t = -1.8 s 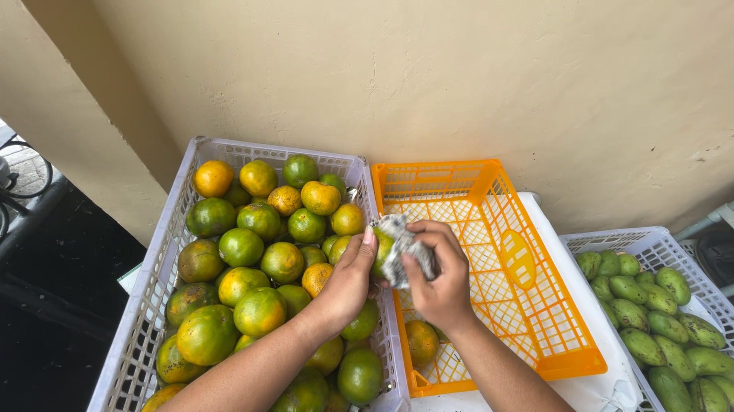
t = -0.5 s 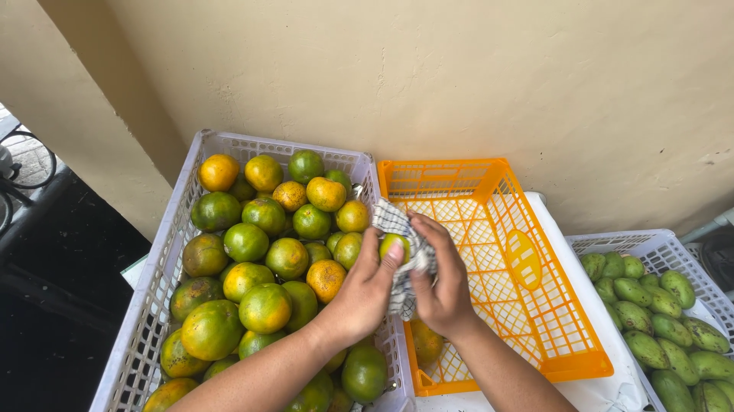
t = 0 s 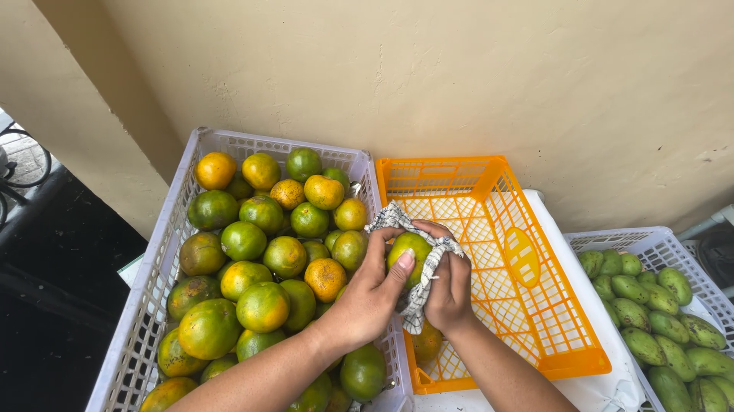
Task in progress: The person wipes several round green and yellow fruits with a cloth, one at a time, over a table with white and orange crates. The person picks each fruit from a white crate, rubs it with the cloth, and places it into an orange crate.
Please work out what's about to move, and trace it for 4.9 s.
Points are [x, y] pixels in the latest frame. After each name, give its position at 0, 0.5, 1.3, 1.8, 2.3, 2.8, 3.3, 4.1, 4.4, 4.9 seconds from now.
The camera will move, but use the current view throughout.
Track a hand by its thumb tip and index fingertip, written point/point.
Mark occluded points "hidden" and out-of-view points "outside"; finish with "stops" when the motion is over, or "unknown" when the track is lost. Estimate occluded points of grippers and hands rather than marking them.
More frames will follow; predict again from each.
green-yellow citrus fruit: [408, 256] [409, 256] [390, 255] [381, 240] [403, 265] [414, 257] [406, 249] [389, 256] [400, 255] [398, 258]
white checkered cloth: [423, 265] [422, 270] [400, 271] [392, 246] [399, 248] [417, 261] [409, 255] [395, 265] [410, 271] [414, 270]
left hand: [408, 254]/[406, 240] [412, 254]/[415, 234] [431, 250]/[379, 216] [398, 258]/[375, 207] [416, 262]/[416, 250] [415, 253]/[386, 233] [407, 255]/[408, 225] [370, 223]/[384, 243] [381, 224]/[400, 228] [415, 253]/[406, 244]
right hand: [439, 253]/[419, 226] [436, 255]/[418, 227] [402, 280]/[402, 227] [412, 252]/[402, 209] [437, 269]/[408, 230] [456, 260]/[432, 234] [447, 252]/[430, 219] [415, 282]/[389, 229] [439, 255]/[418, 231] [433, 245]/[413, 227]

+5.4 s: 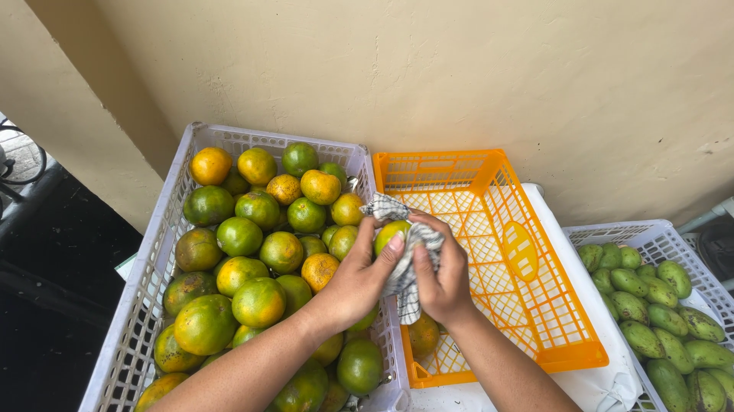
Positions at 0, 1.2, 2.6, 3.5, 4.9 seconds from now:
green-yellow citrus fruit: [393, 241] [363, 206] [384, 229] [402, 233] [400, 244]
white checkered cloth: [409, 254] [423, 242] [414, 243] [418, 252] [417, 239]
left hand: [400, 231]/[399, 229] [333, 200]/[342, 193] [366, 214]/[370, 213] [398, 233]/[401, 202] [401, 243]/[401, 231]
right hand: [426, 241]/[412, 216] [452, 198]/[460, 203] [464, 233]/[416, 215] [432, 230]/[411, 210] [440, 245]/[422, 224]

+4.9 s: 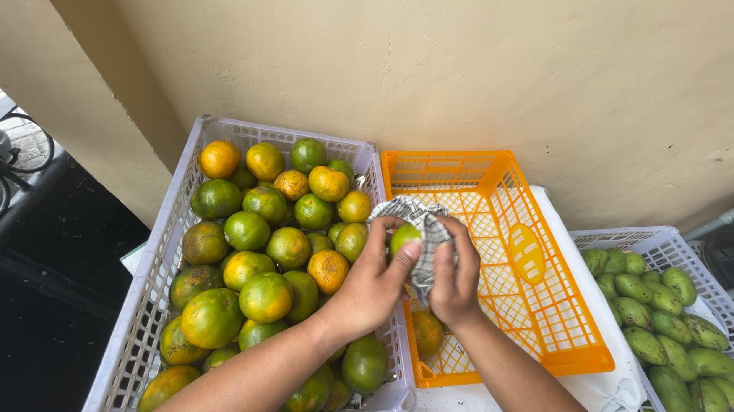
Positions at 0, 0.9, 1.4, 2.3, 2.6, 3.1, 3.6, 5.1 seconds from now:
green-yellow citrus fruit: [407, 243] [408, 238] [400, 244] [405, 229] [404, 247] [405, 220] [408, 223] [422, 235]
white checkered cloth: [424, 238] [421, 248] [414, 235] [419, 259] [422, 246] [425, 235] [432, 236] [438, 253]
left hand: [408, 241]/[407, 229] [411, 233]/[407, 210] [397, 228]/[410, 218] [400, 224]/[405, 212] [400, 227]/[415, 235] [397, 211]/[396, 201] [402, 211]/[401, 204] [418, 220]/[419, 214]
right hand: [448, 245]/[429, 223] [444, 244]/[437, 210] [428, 250]/[408, 223] [444, 242]/[430, 205] [441, 233]/[410, 215] [437, 237]/[436, 200] [445, 226]/[432, 195] [464, 231]/[441, 202]

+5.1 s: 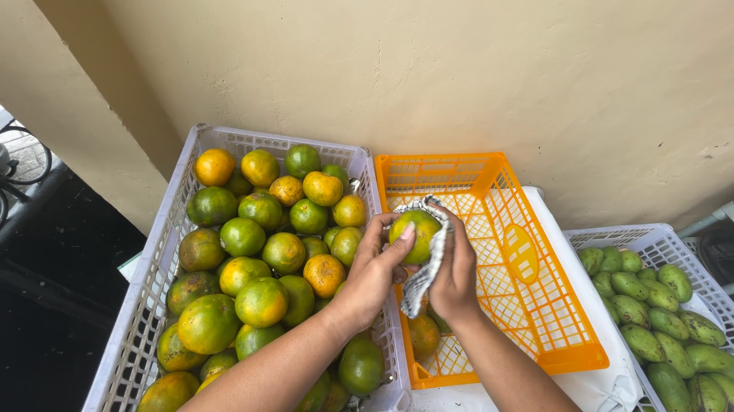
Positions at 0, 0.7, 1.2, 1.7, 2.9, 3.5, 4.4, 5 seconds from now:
green-yellow citrus fruit: [415, 237] [400, 238] [398, 238] [404, 241] [411, 238] [409, 241] [415, 251] [420, 247]
white checkered cloth: [431, 254] [420, 245] [421, 247] [424, 247] [425, 246] [424, 243] [429, 260] [433, 265]
left hand: [410, 223]/[412, 217] [370, 211]/[401, 222] [367, 213]/[401, 229] [381, 214]/[403, 226] [393, 218]/[409, 212] [391, 223]/[403, 218] [416, 234]/[422, 220] [416, 232]/[417, 218]
right hand: [456, 233]/[434, 204] [415, 250]/[422, 208] [414, 247]/[420, 206] [428, 244]/[422, 207] [420, 250]/[419, 215] [431, 239]/[412, 215] [457, 234]/[422, 214] [459, 234]/[423, 213]

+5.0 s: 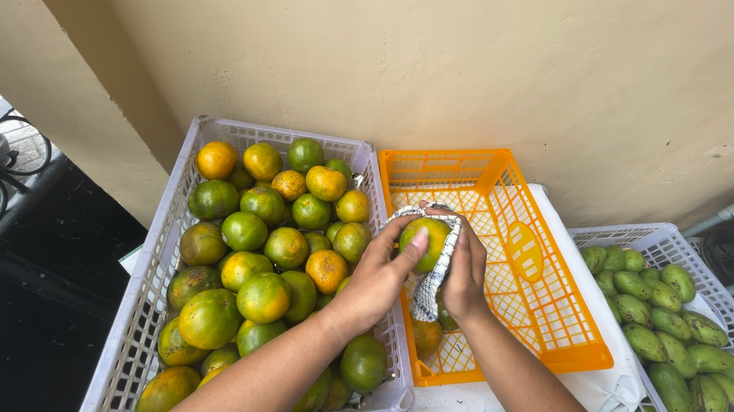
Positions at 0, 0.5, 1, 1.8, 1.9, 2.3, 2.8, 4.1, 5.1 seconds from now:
green-yellow citrus fruit: [424, 244] [413, 246] [410, 240] [417, 240] [413, 243] [421, 242] [408, 240] [420, 243] [423, 248]
white checkered cloth: [438, 262] [427, 259] [430, 247] [431, 258] [429, 257] [433, 265] [427, 254] [433, 262] [437, 265]
left hand: [422, 229]/[422, 214] [428, 232]/[423, 227] [385, 207]/[420, 228] [400, 216]/[415, 226] [425, 229]/[420, 220] [406, 215]/[425, 226] [416, 222]/[405, 228] [399, 220]/[414, 229] [437, 249]/[418, 218]
right hand: [465, 231]/[429, 209] [441, 235]/[413, 210] [423, 259]/[424, 213] [452, 235]/[427, 204] [449, 233]/[423, 205] [461, 228]/[427, 206] [429, 253]/[423, 210] [460, 231]/[426, 208] [461, 231]/[429, 210]

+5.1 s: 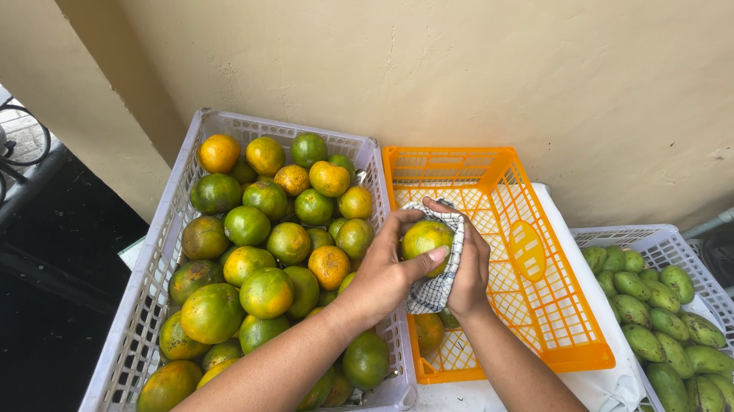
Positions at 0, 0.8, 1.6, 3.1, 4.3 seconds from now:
left hand: [442, 247]/[422, 216] [431, 229]/[430, 214] [416, 222]/[433, 219] [399, 213]/[411, 226] [394, 213]/[414, 218]
right hand: [466, 229]/[433, 207] [452, 236]/[432, 204] [459, 233]/[428, 209] [458, 224]/[425, 209] [456, 236]/[443, 204]

